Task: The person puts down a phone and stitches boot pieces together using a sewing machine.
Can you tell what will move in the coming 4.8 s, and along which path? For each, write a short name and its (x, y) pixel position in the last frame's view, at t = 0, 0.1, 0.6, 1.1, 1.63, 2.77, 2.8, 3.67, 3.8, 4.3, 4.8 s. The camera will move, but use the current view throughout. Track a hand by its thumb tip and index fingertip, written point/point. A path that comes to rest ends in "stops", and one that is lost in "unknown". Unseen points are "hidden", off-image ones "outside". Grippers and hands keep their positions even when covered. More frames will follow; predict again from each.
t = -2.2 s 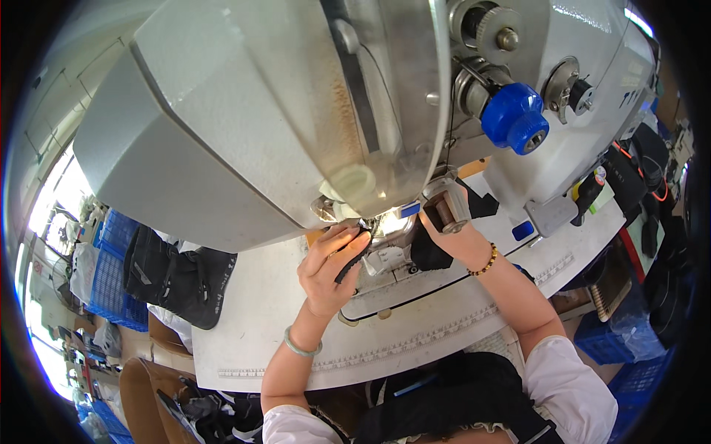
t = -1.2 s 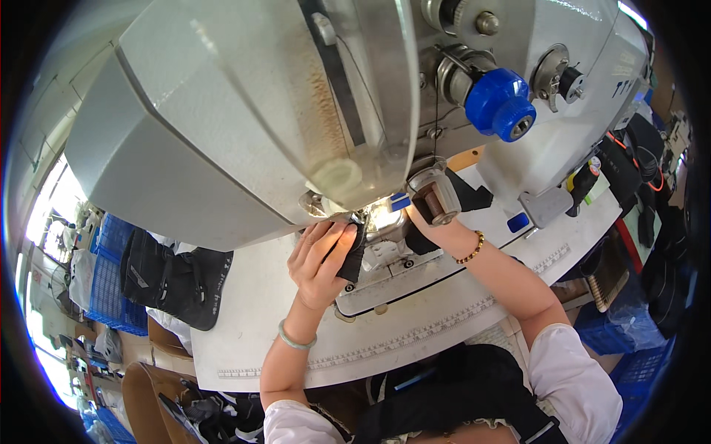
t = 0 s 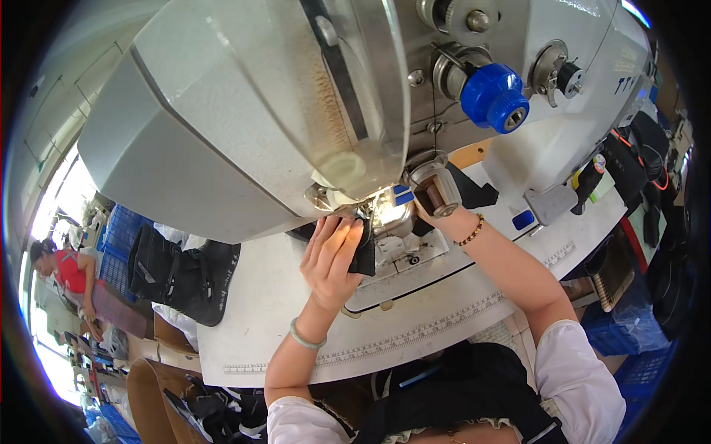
black boot upper with grey lining: (353, 246) (352, 245) (327, 252) (331, 252) (317, 256) (315, 257) (315, 257) (317, 255) (316, 256) (313, 253) (308, 255)
left hand: (349, 243)/(358, 223) (350, 242)/(360, 224) (342, 257)/(363, 226) (346, 252)/(369, 234) (360, 256)/(368, 235) (365, 259)/(364, 229) (365, 258)/(364, 229) (359, 242)/(364, 235) (361, 243)/(365, 233) (343, 242)/(353, 230) (340, 242)/(351, 226)
right hand: (399, 177)/(385, 160) (397, 175)/(385, 159) (390, 152)/(384, 150) (386, 258)/(378, 251) (381, 250)/(382, 254) (380, 246)/(378, 249) (379, 245)/(378, 248) (387, 253)/(386, 258) (386, 251)/(383, 254) (388, 250)/(382, 247) (384, 245)/(379, 242)

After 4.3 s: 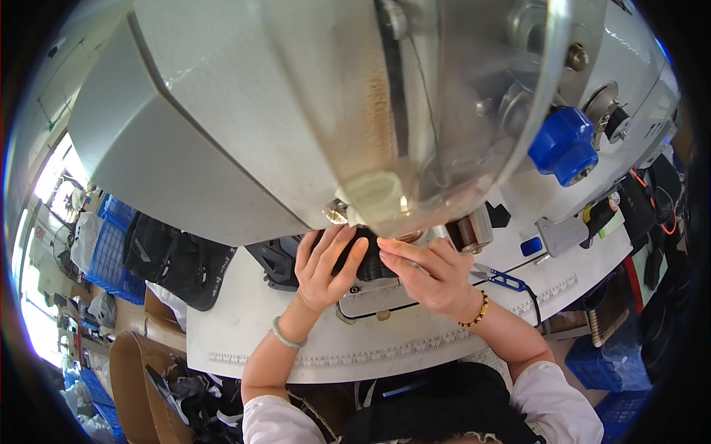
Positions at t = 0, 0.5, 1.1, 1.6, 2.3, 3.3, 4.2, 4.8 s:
black boot upper with grey lining: (317, 258) (312, 259) (291, 265) (283, 274) (292, 280) (288, 287) (282, 293) (302, 301)
left hand: (349, 249)/(361, 239) (346, 249)/(360, 236) (340, 252)/(359, 235) (347, 261)/(362, 235) (251, 320)/(234, 314) (253, 325)/(236, 313) (348, 276)/(359, 237) (362, 289)/(361, 239)
right hand: (394, 265)/(389, 261) (391, 259)/(387, 256) (392, 264)/(384, 258) (404, 265)/(390, 255) (376, 274)/(362, 269) (376, 278)/(368, 264) (367, 268)/(363, 252) (378, 262)/(373, 259)

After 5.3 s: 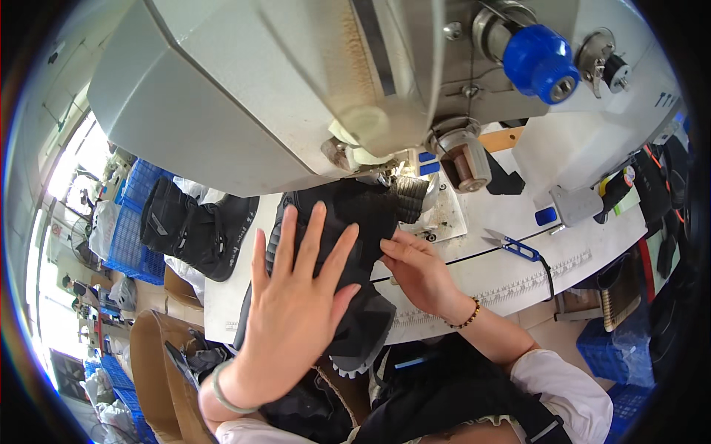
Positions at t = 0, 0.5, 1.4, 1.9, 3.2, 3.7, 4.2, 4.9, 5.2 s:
black boot upper with grey lining: (333, 272) (340, 293) (340, 296) (340, 302) (380, 325) (380, 325) (382, 324) (379, 317) (378, 318)
left hand: (348, 287)/(351, 226) (365, 284)/(377, 207) (372, 286)/(384, 212) (371, 282)/(382, 209) (393, 303)/(395, 230) (396, 300)/(394, 228) (401, 301)/(403, 232) (402, 294)/(395, 220) (398, 294)/(394, 217)
right hand: (390, 243)/(379, 237) (388, 245)/(398, 265) (396, 245)/(395, 262) (392, 243)/(385, 246) (418, 251)/(407, 255) (421, 256)/(414, 252) (414, 258)/(424, 255) (409, 248)/(419, 248) (411, 247)/(420, 246)

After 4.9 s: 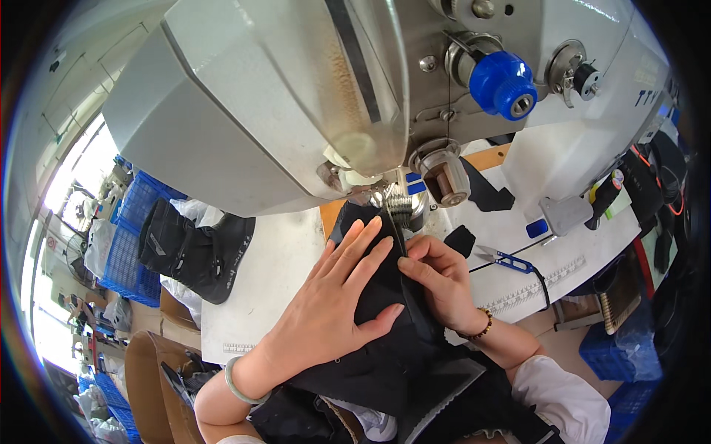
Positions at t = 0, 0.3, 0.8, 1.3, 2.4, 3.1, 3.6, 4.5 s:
black boot upper with grey lining: (375, 333) (374, 334) (367, 324) (364, 319) (355, 310) (359, 313) (369, 321) (365, 308)
left hand: (397, 310)/(388, 239) (393, 310)/(387, 237) (360, 289)/(335, 259) (358, 277)/(334, 255) (350, 258)/(331, 242) (348, 274)/(328, 234) (348, 291)/(389, 257) (338, 283)/(385, 245)
right hand: (403, 266)/(412, 265) (404, 265)/(413, 263) (406, 264)/(413, 265) (404, 252)/(411, 253) (398, 238)/(395, 238) (402, 240)/(391, 238) (407, 238)/(395, 242) (398, 238)/(393, 236)

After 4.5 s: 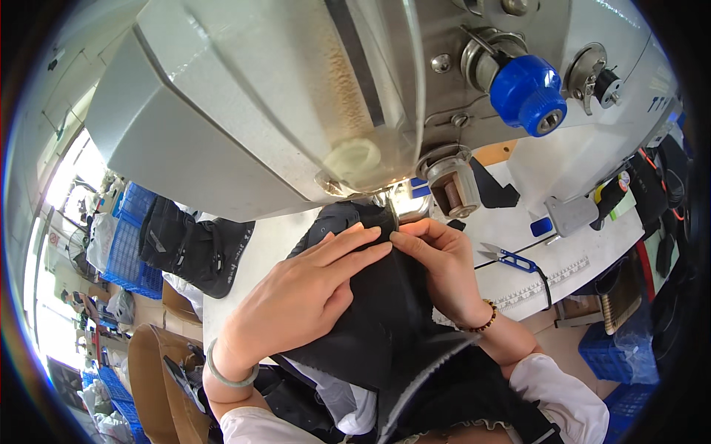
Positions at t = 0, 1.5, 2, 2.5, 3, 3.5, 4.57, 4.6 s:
black boot upper with grey lining: (364, 311) (360, 304) (369, 311) (368, 310) (372, 306) (372, 304) (447, 295) (450, 294)
left hand: (337, 287)/(385, 248) (320, 272)/(377, 235) (324, 281)/(395, 253) (327, 280)/(393, 250) (325, 277)/(393, 244) (332, 280)/(371, 237) (427, 353)/(431, 250) (428, 353)/(431, 249)
right hand: (399, 240)/(394, 237) (407, 256)/(414, 257) (408, 233)/(414, 241) (410, 231)/(415, 237) (410, 227)/(416, 228) (414, 224)/(416, 224) (443, 204)/(434, 197) (443, 204)/(434, 199)

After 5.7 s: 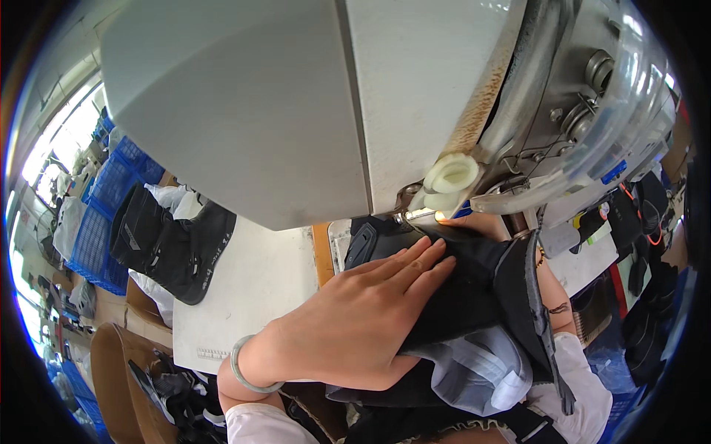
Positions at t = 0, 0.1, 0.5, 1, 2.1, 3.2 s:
black boot upper with grey lining: (455, 311) (452, 312) (444, 313) (425, 317) (400, 319) (399, 310)
left hand: (398, 347)/(450, 255) (395, 344)/(447, 251) (370, 338)/(437, 255) (358, 332)/(432, 267) (369, 318)/(421, 272) (368, 305)/(403, 271)
right hand: (443, 220)/(444, 224) (440, 220)/(441, 225) (446, 222)/(446, 221) (431, 233)/(433, 225) (429, 236)/(436, 237) (435, 229)/(440, 236)

